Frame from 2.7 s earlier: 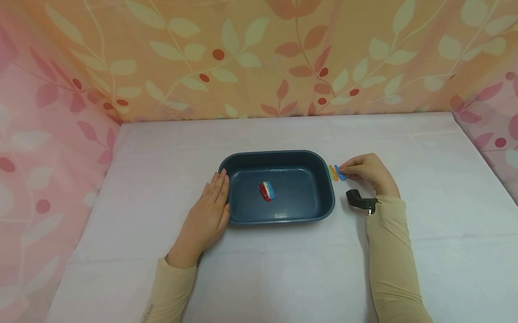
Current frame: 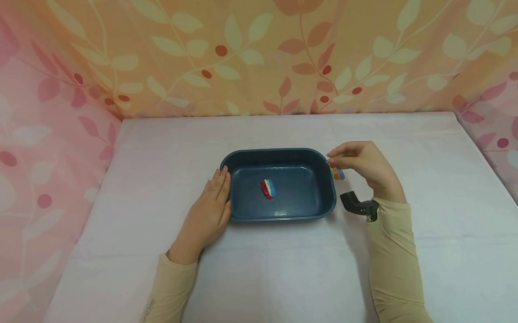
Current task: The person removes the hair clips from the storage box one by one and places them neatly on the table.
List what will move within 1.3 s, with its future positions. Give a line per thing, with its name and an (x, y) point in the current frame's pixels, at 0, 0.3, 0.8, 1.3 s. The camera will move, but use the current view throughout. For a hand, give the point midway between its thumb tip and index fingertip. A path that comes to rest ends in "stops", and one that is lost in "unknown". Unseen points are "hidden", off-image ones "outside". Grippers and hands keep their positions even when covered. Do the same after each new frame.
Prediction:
right hand: (328, 159) (321, 162) (310, 166) (303, 171)

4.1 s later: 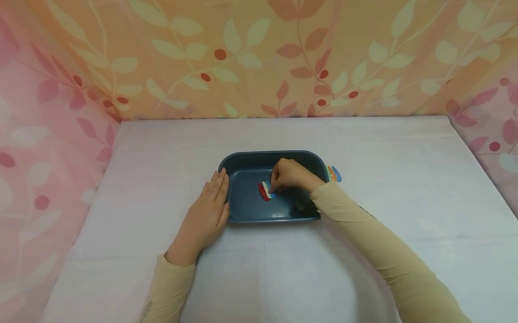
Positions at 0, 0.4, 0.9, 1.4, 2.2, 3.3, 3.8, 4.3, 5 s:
blue hair clip: (272, 191) (273, 191) (272, 189) (273, 188) (272, 184) (275, 179) (278, 176) (282, 176) (292, 174)
right hand: (270, 190) (271, 190) (272, 190) (273, 189) (271, 184) (274, 178) (279, 177) (283, 176) (293, 175)

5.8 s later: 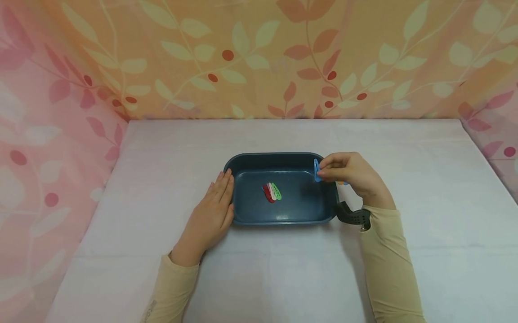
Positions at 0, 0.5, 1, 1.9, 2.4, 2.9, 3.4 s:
blue hair clip: (317, 170) (323, 169) (327, 168) (336, 167) (341, 167) (345, 168) (352, 171)
right hand: (318, 172) (324, 170) (329, 170) (337, 168) (341, 167) (347, 170) (351, 171)

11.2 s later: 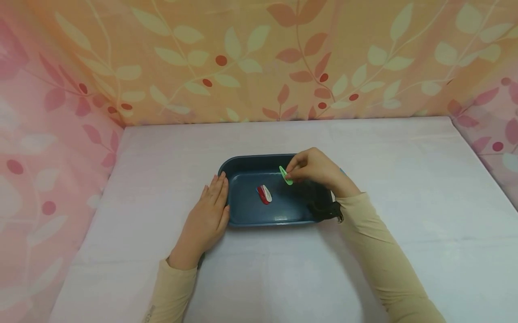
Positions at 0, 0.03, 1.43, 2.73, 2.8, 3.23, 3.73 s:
green hair clip: (286, 175) (286, 175) (322, 170) (351, 171) (351, 171) (351, 172) hidden
right hand: (285, 176) (286, 176) (323, 170) (352, 171) stops

